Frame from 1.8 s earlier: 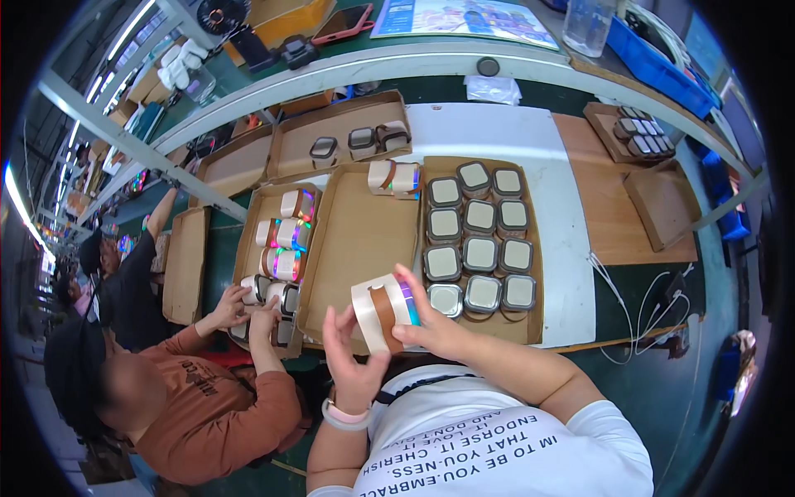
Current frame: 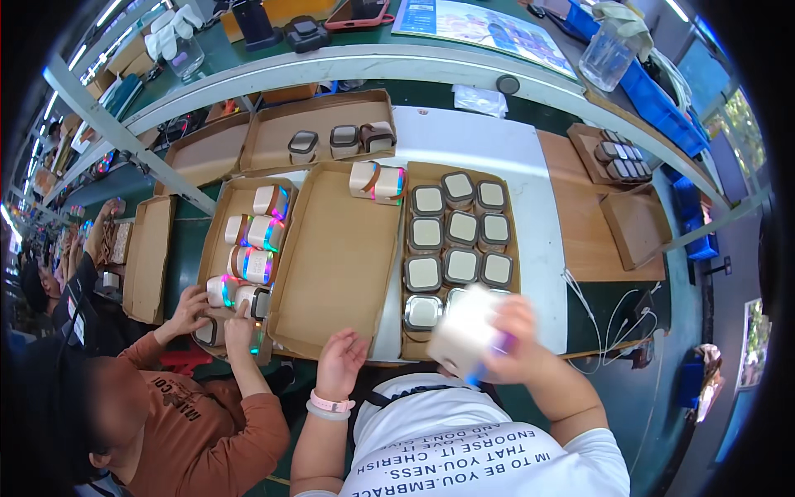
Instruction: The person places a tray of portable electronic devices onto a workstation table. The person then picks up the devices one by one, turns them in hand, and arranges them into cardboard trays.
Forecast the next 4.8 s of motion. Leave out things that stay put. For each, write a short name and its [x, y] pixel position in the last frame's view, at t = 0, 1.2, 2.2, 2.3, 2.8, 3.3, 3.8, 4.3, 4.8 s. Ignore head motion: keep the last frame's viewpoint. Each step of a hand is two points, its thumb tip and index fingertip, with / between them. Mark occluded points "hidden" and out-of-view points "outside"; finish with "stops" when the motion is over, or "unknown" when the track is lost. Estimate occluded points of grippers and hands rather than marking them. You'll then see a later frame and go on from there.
cream portable speaker with brown strap: [472, 332] [488, 341] [499, 337] stops
cream portable speaker with brown strap: [364, 179] [364, 179] [368, 173] [368, 174] [368, 259] [376, 327] [407, 327] [555, 252] [717, 298]
left hand: [346, 340]/[347, 330] [346, 338]/[346, 331] [386, 201]/[375, 169] [383, 202]/[374, 170] [360, 268]/[373, 257] [375, 331]/[376, 307] [434, 354]/[397, 307] [407, 352]/[403, 313] [363, 359]/[347, 337]
right hand: [487, 369]/[502, 325] [499, 356]/[503, 318] [517, 388]/[531, 361] [517, 388]/[532, 361] [423, 327]/[416, 293] [396, 289]/[379, 286] [428, 313]/[402, 290] [544, 270]/[590, 226] [692, 280]/[712, 289]

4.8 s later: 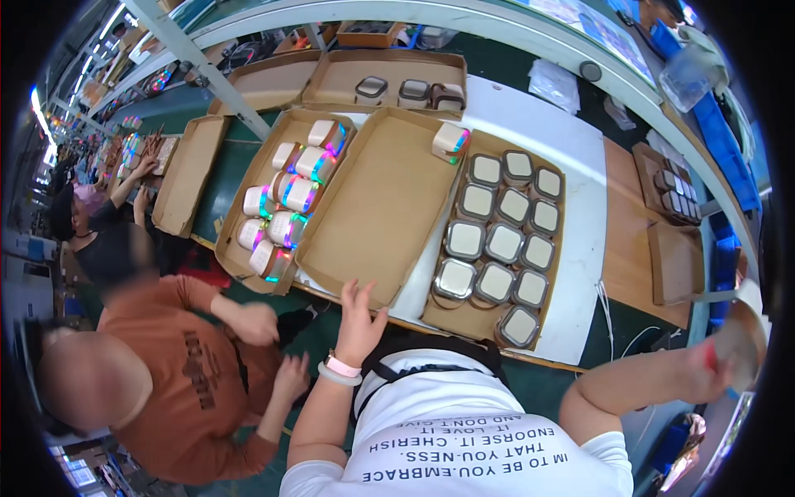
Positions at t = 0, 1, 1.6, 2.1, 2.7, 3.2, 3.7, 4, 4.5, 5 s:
cream portable speaker with brown strap: [738, 342] [483, 312] [477, 314] [488, 332] stops
cream portable speaker with brown strap: [451, 140] [451, 140] [451, 140] [446, 139] [382, 247] [373, 395] [346, 409] [286, 330] [243, 291] outside
left hand: [382, 310]/[372, 282] [373, 328]/[363, 299] [423, 212]/[419, 174] [447, 161]/[452, 137] [371, 246]/[378, 222] [343, 354]/[371, 358] [325, 386]/[360, 377] [299, 348]/[285, 303] [257, 319]/[242, 269] [254, 278]/[244, 246]
right hand: [720, 315]/[735, 331] [466, 336]/[464, 302] [467, 332]/[469, 308] [434, 376]/[458, 355] [420, 418]/[435, 400] [341, 410]/[349, 402] [382, 389]/[376, 364] [302, 341]/[347, 314] [268, 290]/[273, 271] outside

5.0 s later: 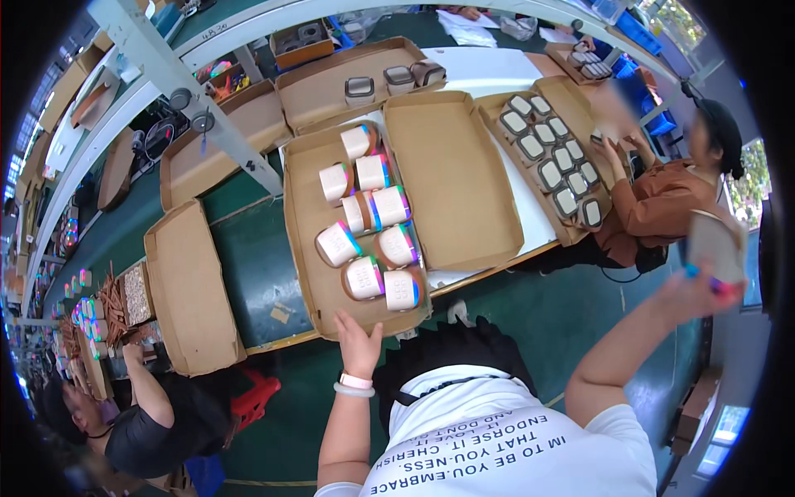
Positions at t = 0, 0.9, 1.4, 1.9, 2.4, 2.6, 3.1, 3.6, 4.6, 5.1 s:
cream portable speaker with brown strap: [713, 255] [499, 230] [451, 181] [405, 114] stops
cream portable speaker with brown strap: [364, 278] [361, 267] [355, 267] [380, 240] [422, 205] [459, 186] [531, 246] [551, 250] [664, 158] [466, 167]
cream portable speaker with brown strap: [337, 244] [337, 244] [337, 244] [337, 244] [337, 244] [337, 244] [330, 225] [323, 227] [312, 246] [375, 277]
left hand: [379, 327]/[342, 306] [381, 284]/[337, 273] [348, 298]/[335, 290] [369, 292]/[373, 262] [452, 239]/[417, 209] [463, 239]/[437, 201] [345, 232]/[321, 210] [332, 231]/[312, 215] [328, 251]/[297, 251] [349, 291]/[352, 265]
right hand: [708, 245]/[740, 268] [498, 249]/[494, 217] [464, 201]/[437, 179] [396, 171]/[378, 146] [425, 222]/[400, 210] [475, 196]/[438, 180] [541, 256]/[534, 221] [560, 259]/[565, 224] [672, 172]/[672, 146] [470, 180]/[448, 155]

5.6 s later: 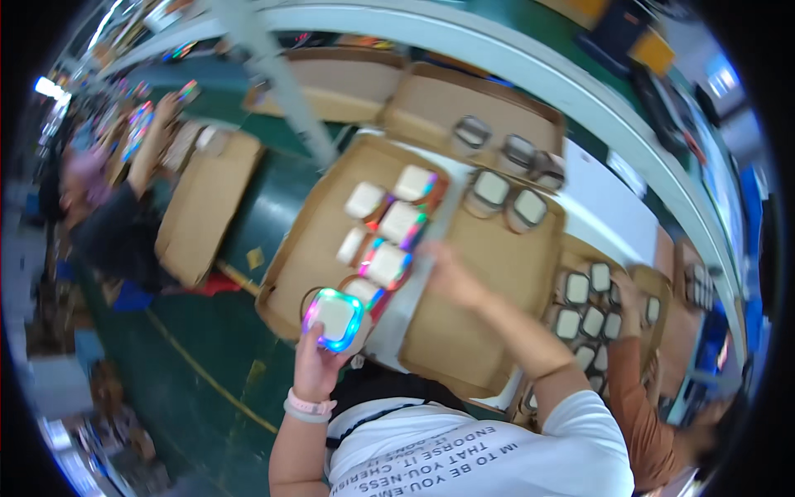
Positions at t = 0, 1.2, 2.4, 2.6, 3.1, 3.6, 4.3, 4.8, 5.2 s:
cream portable speaker with brown strap: [334, 321] [421, 351] outside [611, 457] [534, 259] [537, 225] stops
cream portable speaker with brown strap: [329, 335] [329, 335] [335, 329] [321, 336] [338, 337] [344, 344] [396, 336] [600, 361] [570, 462]
left hand: [310, 324]/[327, 313] [403, 362]/[403, 317] [332, 349]/[332, 309] [316, 346]/[310, 309] [323, 345]/[316, 314] [317, 347]/[330, 331] [399, 368]/[400, 334] [335, 340]/[315, 302] [371, 314]/[345, 273]
right hand: [430, 279]/[425, 250] [424, 347]/[427, 301] outside [586, 470]/[644, 475] [543, 266]/[559, 243] [530, 242]/[539, 203] [408, 340]/[412, 299] [576, 378]/[623, 388] [584, 454]/outside

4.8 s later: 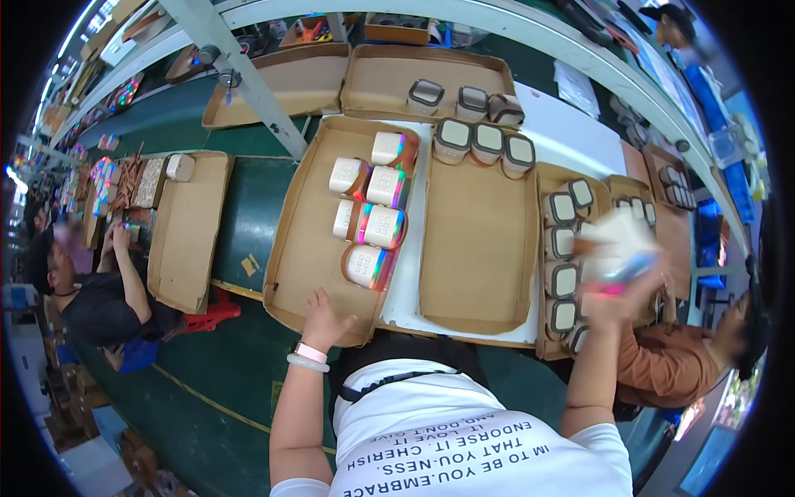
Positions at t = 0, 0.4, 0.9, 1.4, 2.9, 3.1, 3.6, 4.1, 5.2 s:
cream portable speaker with brown strap: [617, 252] [630, 345] [686, 360] [498, 289] [456, 176] stops
cream portable speaker with brown strap: [365, 266] [372, 263] [353, 279] [364, 270] [391, 288] [382, 304] [366, 318] [387, 298] [396, 335]
left hand: [356, 317]/[326, 285] [384, 283]/[349, 249] [338, 280]/[351, 254] [325, 280]/[361, 261] [382, 270]/[420, 265] [379, 278]/[416, 271] [364, 283]/[400, 271] [401, 299]/[371, 249] [376, 261]/[390, 266]
right hand: [601, 277]/[647, 269] [640, 327]/[689, 357] [673, 385]/[707, 380] [507, 322]/[513, 262] [378, 311]/[378, 282] [386, 310]/[381, 278] [395, 305]/[389, 269] [412, 284]/[433, 241] [394, 329]/[414, 267]

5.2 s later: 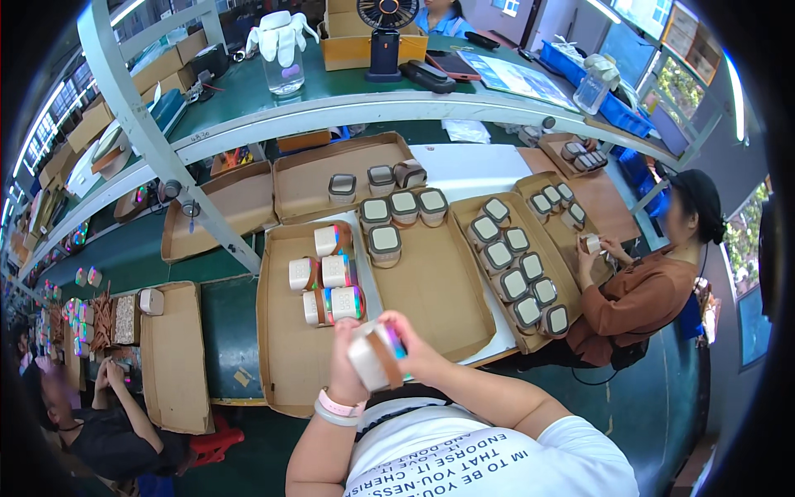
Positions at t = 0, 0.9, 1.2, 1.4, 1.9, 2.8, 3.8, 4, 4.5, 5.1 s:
cream portable speaker with brown strap: [378, 354] [443, 308] [457, 309] [447, 319] [454, 327] [444, 335] [437, 339] [436, 340] [434, 340] [431, 332]
left hand: [345, 327]/[358, 327] [282, 395]/[297, 419] [302, 457]/[320, 473] [299, 448]/[321, 461] [198, 365]/[235, 328] [174, 428]/[204, 329] [157, 432]/[166, 319] [154, 453]/[149, 337] [159, 496]/[132, 370] [188, 367]/[199, 330]
right hand: [381, 371]/[376, 319] [448, 328]/[450, 292] [467, 328]/[472, 287] [458, 336]/[459, 297] [461, 347]/[467, 308] [456, 352]/[455, 313] [448, 358]/[444, 319] [449, 358]/[444, 319] [447, 358]/[442, 319] [441, 353]/[439, 313]

